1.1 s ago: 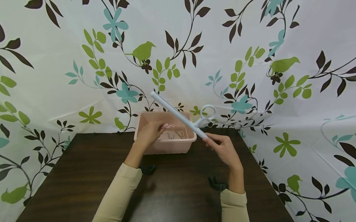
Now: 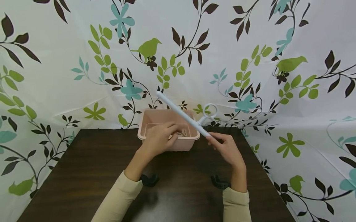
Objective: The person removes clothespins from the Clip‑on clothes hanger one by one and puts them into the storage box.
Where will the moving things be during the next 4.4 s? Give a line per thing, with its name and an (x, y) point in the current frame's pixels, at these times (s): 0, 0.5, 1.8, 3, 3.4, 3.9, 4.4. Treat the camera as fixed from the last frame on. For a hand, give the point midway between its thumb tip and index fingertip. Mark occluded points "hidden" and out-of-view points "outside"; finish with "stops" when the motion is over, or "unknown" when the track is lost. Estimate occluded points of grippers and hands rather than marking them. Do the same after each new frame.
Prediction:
light blue clip-on hanger: (195, 123) (186, 131) (175, 165) (168, 169) stops
left hand: (178, 131) (174, 129) (152, 168) (145, 174) stops
right hand: (206, 138) (198, 143) (189, 174) stops

